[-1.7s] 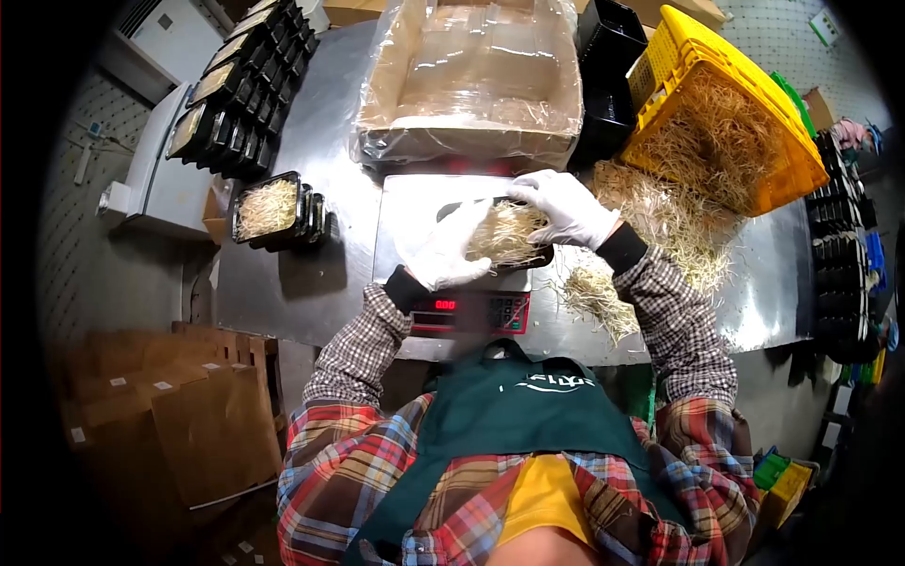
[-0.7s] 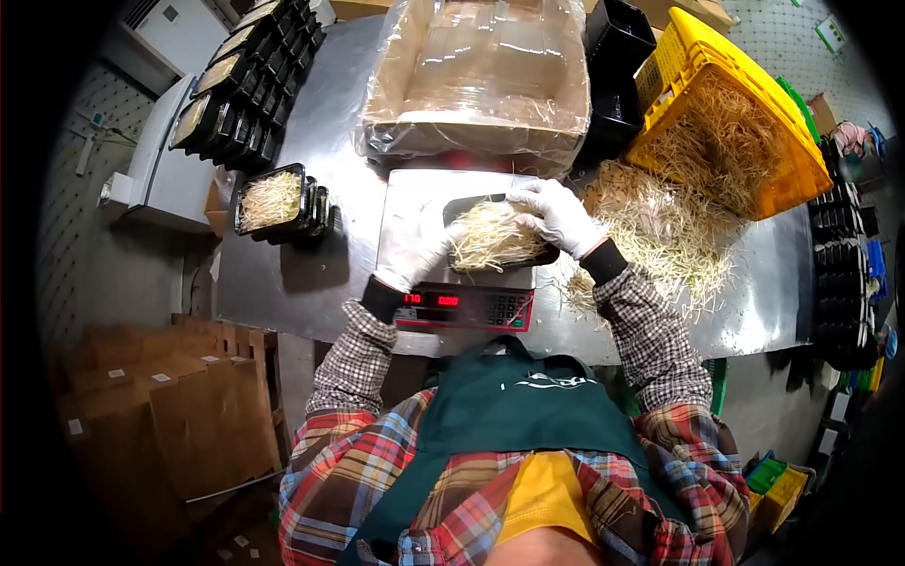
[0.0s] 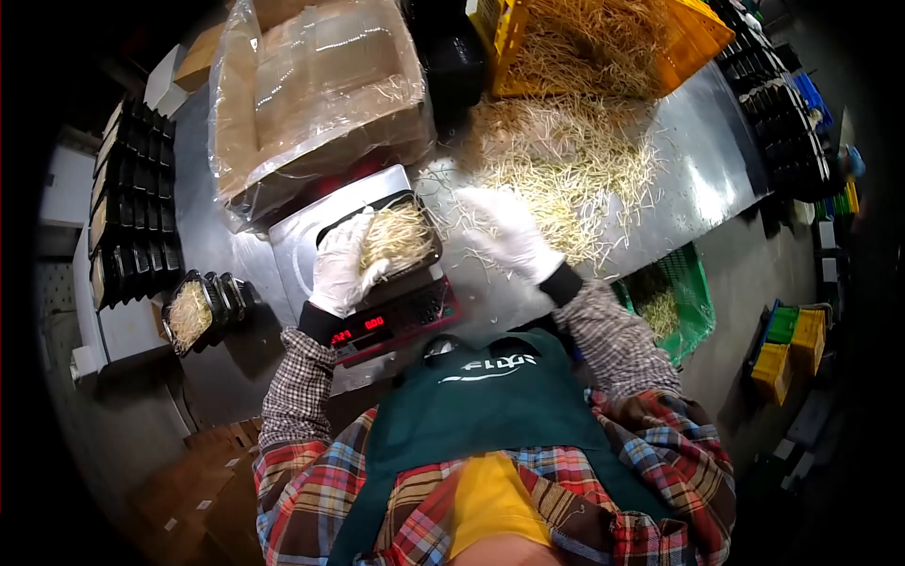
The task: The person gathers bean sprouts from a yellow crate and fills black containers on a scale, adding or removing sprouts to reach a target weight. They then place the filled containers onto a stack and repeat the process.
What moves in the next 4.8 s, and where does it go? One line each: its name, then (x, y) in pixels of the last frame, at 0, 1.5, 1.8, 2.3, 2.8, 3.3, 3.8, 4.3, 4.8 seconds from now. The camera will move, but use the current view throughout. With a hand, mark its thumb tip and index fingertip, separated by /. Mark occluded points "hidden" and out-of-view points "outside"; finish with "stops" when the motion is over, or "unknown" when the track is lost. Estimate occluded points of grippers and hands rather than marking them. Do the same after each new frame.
small handful of bean sprouts: hidden (558, 196) (575, 189) (367, 238) hidden hidden hidden hidden hidden
left hand: (388, 266)/(368, 213) (523, 283)/(518, 242) (479, 295)/(482, 277) (305, 260)/(305, 228) (368, 256)/(347, 217) (364, 273)/(323, 211) (386, 241)/(374, 209) (385, 275)/(336, 215) (350, 293)/(312, 231)
right hand: (472, 236)/(468, 194) (570, 215)/(567, 165) (587, 189)/(580, 167) (393, 226)/(357, 207) (383, 234)/(360, 210) (404, 241)/(354, 193) (437, 200)/(438, 189) (377, 266)/(351, 210) (401, 268)/(357, 209)

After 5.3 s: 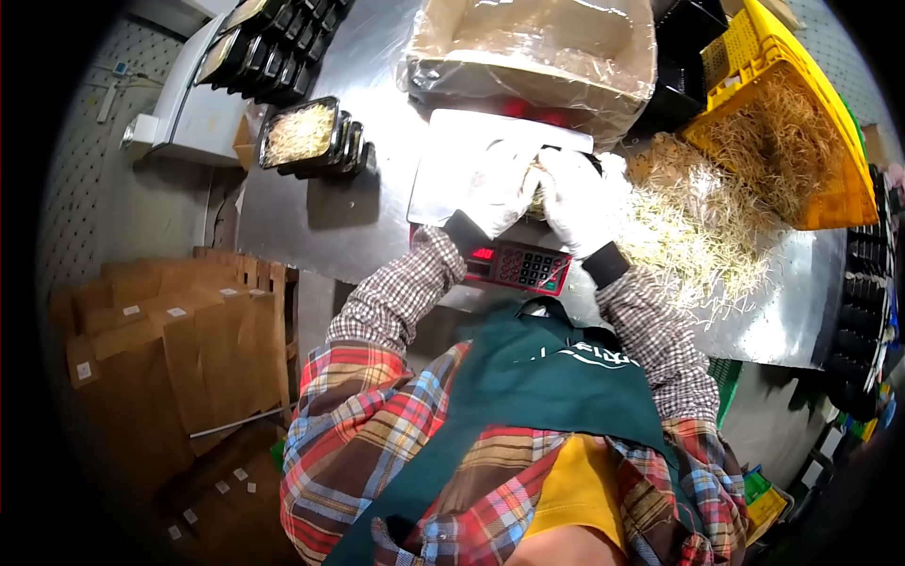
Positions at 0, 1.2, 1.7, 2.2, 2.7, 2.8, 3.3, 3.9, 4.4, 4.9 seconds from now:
black plastic container: (544, 187) (522, 208) (527, 186) (543, 162) stops
clear plastic lid: hidden hidden hidden hidden hidden hidden hidden (547, 87) (550, 157) (546, 159)
left hand: (536, 178)/(535, 145) (526, 192)/(530, 166) (530, 161)/(531, 138) (536, 136)/(535, 113) (458, 168)/(442, 139) (493, 164)/(468, 126) (444, 161)/(424, 129) (482, 128)/(437, 88) (548, 146)/(541, 105) (551, 154)/(538, 114)
right hand: (544, 176)/(546, 153) (559, 141)/(560, 132) (624, 190)/(613, 176) (587, 146)/(583, 119) (602, 40)/(602, 19) (587, 32)/(593, 6) (570, 79)/(563, 43) (617, 48)/(607, 31) (587, 125)/(588, 120) (589, 141)/(596, 146)

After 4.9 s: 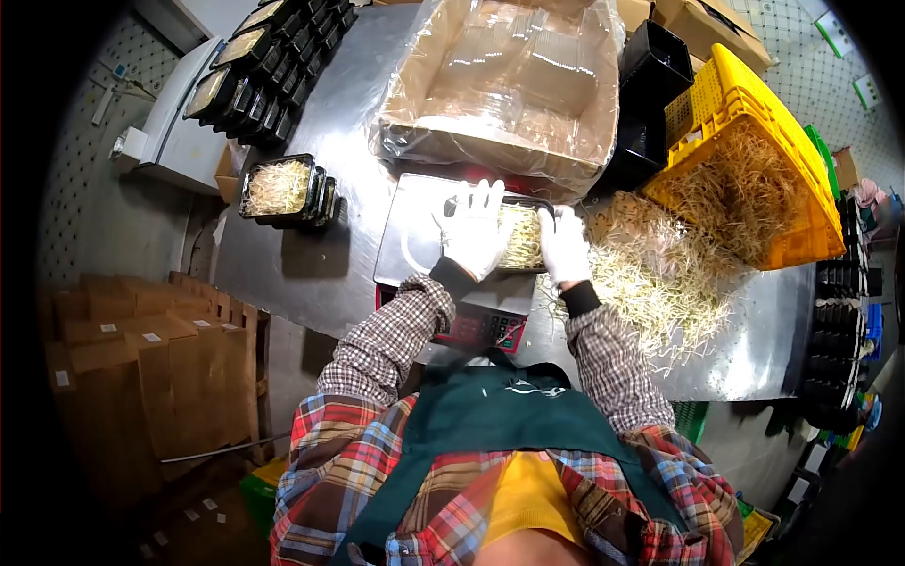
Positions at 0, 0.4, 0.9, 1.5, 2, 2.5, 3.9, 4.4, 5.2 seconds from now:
black plastic container: (501, 233) (498, 232) (494, 238) (257, 176) (274, 180) (264, 179) stops
clear plastic lid: (501, 231) (498, 230) (492, 237) (246, 178) (265, 180) (260, 176) stops
left hand: (507, 223)/(497, 185) (455, 193)/(456, 195) (474, 263)/(489, 267) (240, 195)/(250, 192) (265, 162)/(241, 143) (247, 161)/(232, 165) (684, 266)/(687, 232) (682, 309)/(694, 264) (646, 315)/(665, 287)
right hand: (544, 210)/(551, 213) (545, 217)/(550, 214) (472, 194)/(479, 174) (538, 231)/(543, 210) (543, 268)/(547, 246) (611, 348)/(652, 326) (694, 266)/(694, 243) (714, 320)/(737, 286) (663, 338)/(681, 303)

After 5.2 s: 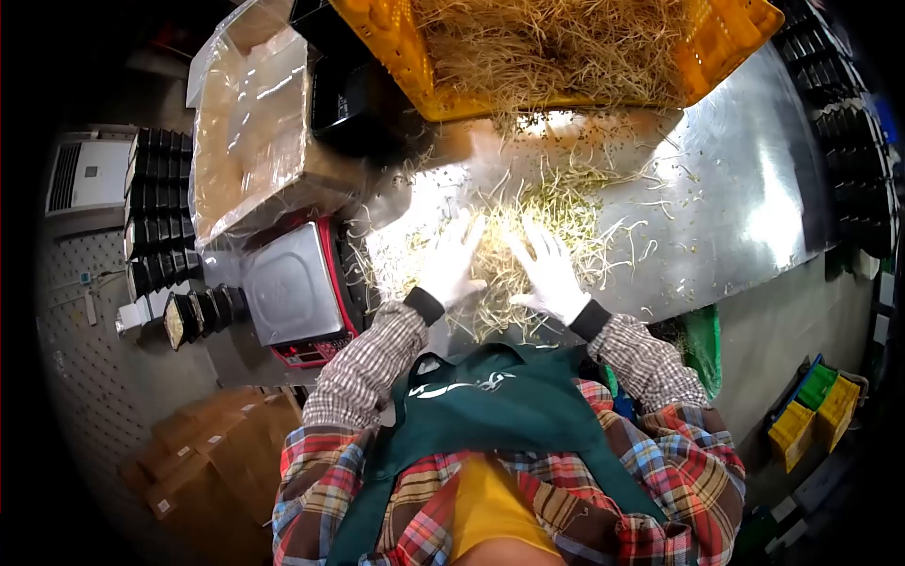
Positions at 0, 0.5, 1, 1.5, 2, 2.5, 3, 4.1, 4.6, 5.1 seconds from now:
black plastic container: hidden hidden hidden hidden hidden hidden hidden (365, 123) (365, 144) (513, 255)
bunch of bean sprouts: (498, 262) (514, 251) (528, 261) (531, 272) (530, 276) (522, 274) (530, 271) (592, 237) (644, 230) (517, 244)
left hand: (480, 265)/(482, 221) (490, 268)/(482, 206) (498, 280)/(512, 246) (503, 296)/(501, 254) (506, 293)/(495, 247) (506, 278)/(523, 230) (502, 256)/(512, 246) (357, 119)/(357, 103) (363, 213)/(371, 202) (463, 245)/(451, 212)
right hand: (517, 283)/(505, 234) (543, 261)/(538, 209) (553, 285)/(545, 244) (557, 292)/(553, 253) (552, 299)/(557, 260) (532, 295)/(542, 248) (547, 290)/(553, 252) (592, 257)/(617, 217) (641, 247)/(642, 209) (544, 251)/(523, 210)

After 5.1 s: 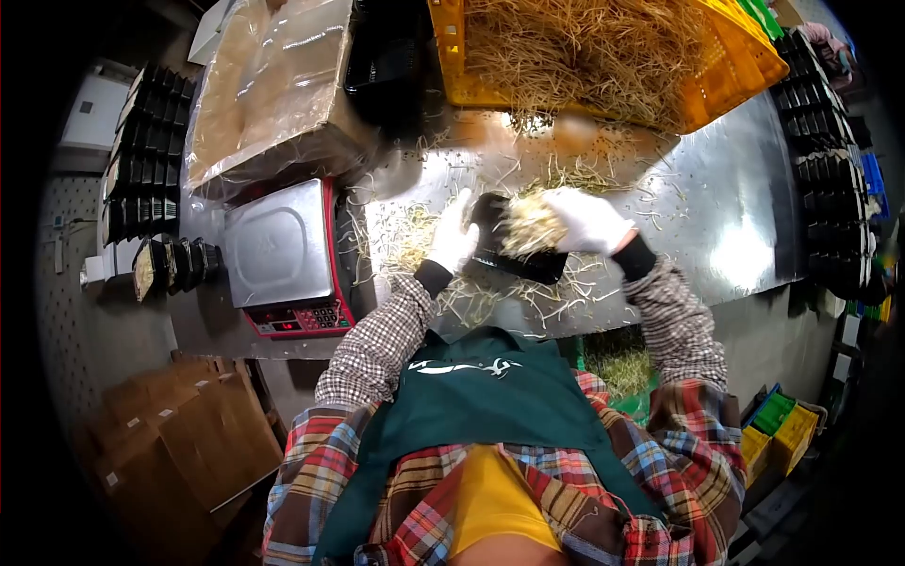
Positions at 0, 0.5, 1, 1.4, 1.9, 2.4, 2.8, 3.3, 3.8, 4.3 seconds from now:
black plastic container: (518, 239) (517, 239) (519, 237) (519, 238) (513, 238) (291, 239) (296, 246) (265, 261) stops
bunch of bean sprouts: (532, 225) (526, 239) (527, 238) (510, 240) (511, 239) (291, 241) (296, 249) (266, 262) stops
small handful of bean sprouts: (413, 243) (413, 243) (413, 243) (413, 243) (413, 243) (407, 242) (414, 241) (359, 223) (275, 252) hidden
left hand: (470, 223)/(464, 190) (507, 248)/(521, 207) (504, 260)/(513, 218) (487, 259)/(499, 225) (465, 235)/(457, 215) (252, 261)/(248, 249) (257, 260)/(252, 242) (248, 259)/(246, 231) (284, 268)/(264, 234) (268, 253)/(266, 227)
right hand: (554, 235)/(541, 195) (560, 251)/(558, 218) (572, 230)/(568, 219) (519, 244)/(512, 214) (582, 214)/(585, 194) (416, 277)/(422, 218) (430, 269)/(426, 224) (361, 245)/(347, 212) (275, 267)/(255, 235) (298, 253)/(289, 228)

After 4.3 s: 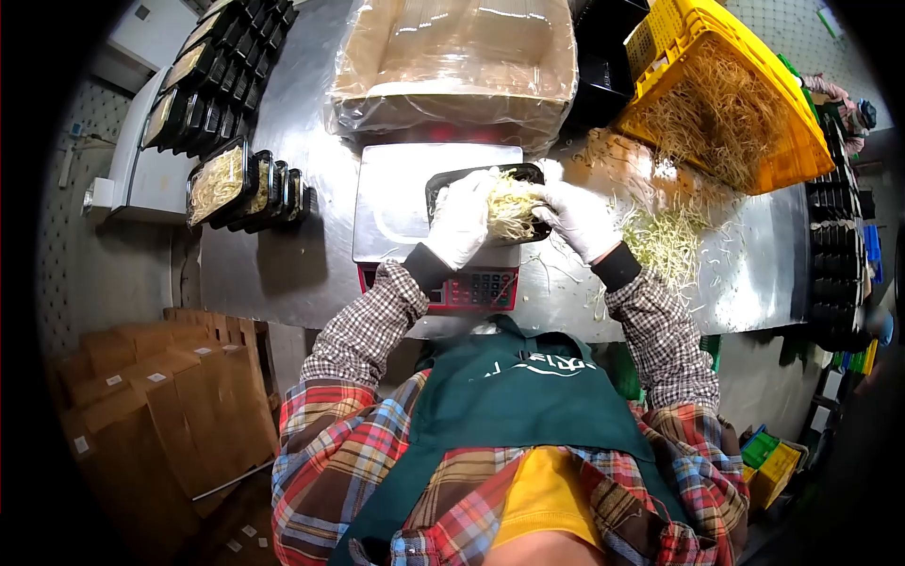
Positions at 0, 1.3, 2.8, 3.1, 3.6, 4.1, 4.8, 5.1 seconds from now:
large clump of bean sprouts: hidden hidden hidden hidden (724, 98) (679, 206) (653, 194) (673, 207)
left hand: (483, 202)/(496, 173) (490, 207)/(484, 162) (676, 25)/(673, 7) (677, 25)/(672, 8) (715, 95)/(713, 78) (642, 233)/(646, 168) (624, 201)/(628, 178) (624, 209)/(634, 180)
right hand: (534, 212)/(532, 185) (517, 245)/(512, 219) (711, 62)/(707, 53) (708, 61)/(703, 53) (733, 103)/(726, 94) (700, 237)/(709, 182) (682, 201)/(678, 192) (714, 232)/(711, 212)

